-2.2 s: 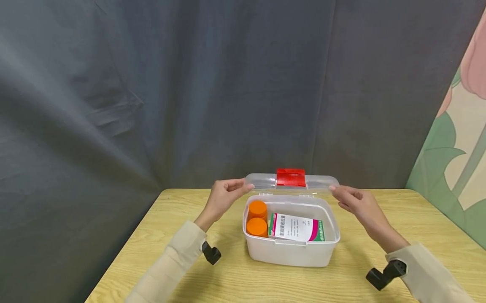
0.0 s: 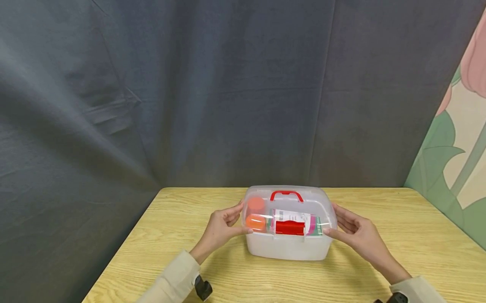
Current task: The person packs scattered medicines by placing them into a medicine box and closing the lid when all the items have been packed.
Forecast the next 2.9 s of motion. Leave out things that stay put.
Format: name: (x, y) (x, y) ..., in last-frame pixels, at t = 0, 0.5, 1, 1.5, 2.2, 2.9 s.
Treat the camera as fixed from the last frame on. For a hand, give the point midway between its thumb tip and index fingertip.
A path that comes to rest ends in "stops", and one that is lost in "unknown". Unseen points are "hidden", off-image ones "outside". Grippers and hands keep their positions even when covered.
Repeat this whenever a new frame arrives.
left hand: (254, 216) (254, 216) (263, 205) (269, 207) (271, 216) (271, 216)
right hand: (334, 217) (334, 217) (328, 209) (324, 210) (315, 222) (315, 224)

